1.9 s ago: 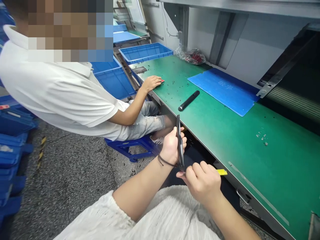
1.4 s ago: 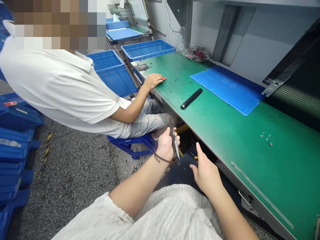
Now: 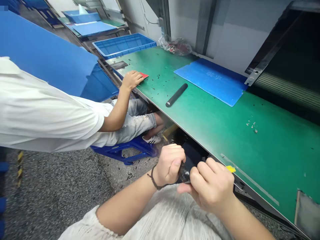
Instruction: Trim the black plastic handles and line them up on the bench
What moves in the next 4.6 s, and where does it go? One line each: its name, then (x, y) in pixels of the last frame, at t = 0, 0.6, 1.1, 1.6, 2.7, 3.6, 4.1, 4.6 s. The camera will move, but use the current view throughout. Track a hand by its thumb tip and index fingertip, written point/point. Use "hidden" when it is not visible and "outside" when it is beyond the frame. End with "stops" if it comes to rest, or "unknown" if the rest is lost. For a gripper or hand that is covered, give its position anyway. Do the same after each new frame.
black plastic handle: (182, 172) (181, 176) (182, 181) (184, 179) (181, 153) (161, 143) (157, 135) (157, 133)
yellow utility knife: (215, 173) (211, 166) (226, 161) (220, 166) (202, 180) (187, 158) (188, 151) (186, 154)
left hand: (183, 159)/(182, 170) (188, 155)/(187, 172) (191, 159)/(190, 178) (193, 152)/(192, 169) (176, 121)/(180, 141) (148, 116)/(155, 125) (150, 108)/(156, 116) (146, 99)/(152, 111)
right hand: (179, 190)/(195, 181) (201, 167)/(202, 164) (195, 166)/(208, 168) (190, 173)/(201, 170) (166, 203)/(186, 191) (194, 164)/(185, 144) (184, 151)/(182, 156) (178, 151)/(178, 155)

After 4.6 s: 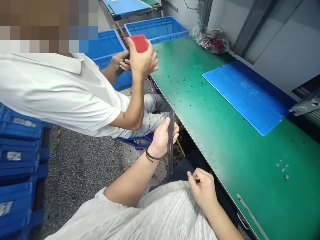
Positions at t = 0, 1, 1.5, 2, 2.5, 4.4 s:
black plastic handle: (171, 141) (196, 127) (199, 116) (202, 104) stops
black plastic handle: hidden hidden hidden outside (283, 208) (199, 198)
yellow utility knife: (197, 179) (281, 207) (304, 227) outside outside (282, 214)
left hand: (170, 114)/(173, 129) (223, 118)/(214, 117) unknown
right hand: (189, 173)/(188, 177) (272, 188)/(272, 199) unknown

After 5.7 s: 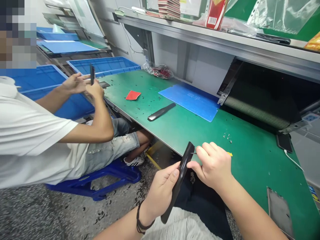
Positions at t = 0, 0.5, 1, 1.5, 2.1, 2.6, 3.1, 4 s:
black plastic handle: (178, 181) (172, 171) (174, 165) (166, 157) (144, 155) (162, 159) (151, 171) (161, 181)
yellow utility knife: (215, 154) (197, 164) (196, 171) (190, 179) (186, 174) (181, 181) (180, 167) (192, 171)
left hand: (178, 169)/(188, 162) (172, 154)/(184, 159) (172, 149)/(178, 161) (162, 142)/(171, 144) (137, 141)/(147, 141) (156, 152)/(150, 139) (149, 164)/(154, 174) (160, 167)/(162, 180)
right hand: (188, 161)/(199, 160) (169, 182)/(185, 173) (170, 185)/(183, 178) (159, 201)/(176, 193) (177, 171)/(166, 162) (169, 181)/(171, 185) (175, 174)/(174, 169) (161, 192)/(177, 184)

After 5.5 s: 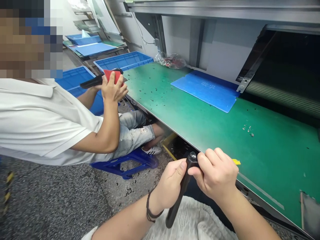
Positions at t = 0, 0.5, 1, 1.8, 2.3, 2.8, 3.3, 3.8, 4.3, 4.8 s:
black plastic handle: (181, 189) (178, 179) (177, 171) (154, 154) (146, 148) (144, 150) (158, 157) (160, 159) (156, 169) (161, 174)
yellow utility knife: (219, 162) (207, 167) (202, 175) (188, 178) (171, 165) (180, 162) (183, 184) (193, 168) (191, 174) (192, 174)
left hand: (186, 159)/(190, 176) (180, 145)/(182, 163) (176, 136)/(178, 156) (138, 129)/(147, 138) (122, 135)/(136, 141) (117, 136)/(129, 142) (159, 158)/(160, 152) (165, 160)/(165, 168) (157, 158)/(159, 169) (166, 162)/(161, 172)
right hand: (187, 173)/(199, 165) (179, 178)/(190, 172) (176, 186)/(187, 184) (161, 186)/(174, 188) (156, 170)/(165, 156) (170, 165)/(174, 148) (171, 177)/(170, 171) (189, 169)/(182, 170) (191, 152)/(192, 165) (176, 180)/(176, 176)

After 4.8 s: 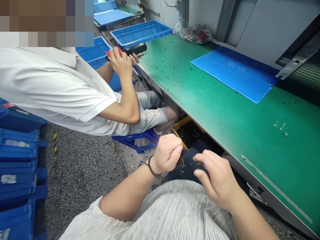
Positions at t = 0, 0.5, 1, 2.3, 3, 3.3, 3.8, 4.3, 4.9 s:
black plastic handle: (178, 160) (181, 159) (186, 162) (190, 186) (193, 190) (195, 170) (196, 170) (197, 167) (198, 163)
yellow utility knife: (212, 167) (215, 168) (222, 171) (233, 167) (238, 167) (228, 169) (231, 176) (238, 176) (239, 168)
left hand: (185, 149)/(178, 157) (188, 152)/(183, 160) (188, 146)/(183, 157) (219, 192)/(195, 192) (215, 194)/(196, 191) (208, 163)/(196, 172) (200, 151)/(192, 164) (200, 154)/(193, 163) (199, 150)/(193, 158)
right hand: (195, 170)/(194, 164) (179, 185)/(198, 179) (185, 184)/(199, 179) (196, 188)/(216, 180) (201, 181)/(223, 185) (219, 171)/(219, 173) (196, 189)/(208, 179) (194, 177)/(213, 180) (200, 175)/(216, 169)

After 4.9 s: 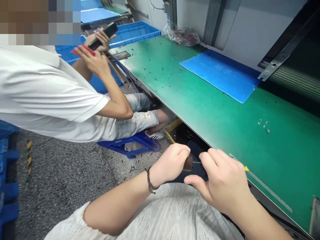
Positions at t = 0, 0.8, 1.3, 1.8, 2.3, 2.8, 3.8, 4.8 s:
black plastic handle: (186, 164) (187, 155) (207, 152) (222, 133) (225, 145) (230, 148) (235, 150) (192, 83)
yellow utility knife: (224, 167) (212, 163) (236, 142) (259, 139) (295, 135) (294, 145) (274, 138) outside
left hand: (188, 151)/(181, 160) (193, 151)/(186, 160) (205, 159)/(214, 148) (220, 137)/(225, 124) (221, 153)/(226, 136) (223, 158)/(234, 139) (227, 156)/(239, 141) (199, 81)/(193, 81)
right hand: (186, 177)/(203, 169) (205, 161)/(200, 151) (223, 143)/(218, 142) (262, 124)/(258, 130) (246, 133)/(260, 143) (244, 142)/(262, 156) (255, 137)/(252, 136) outside

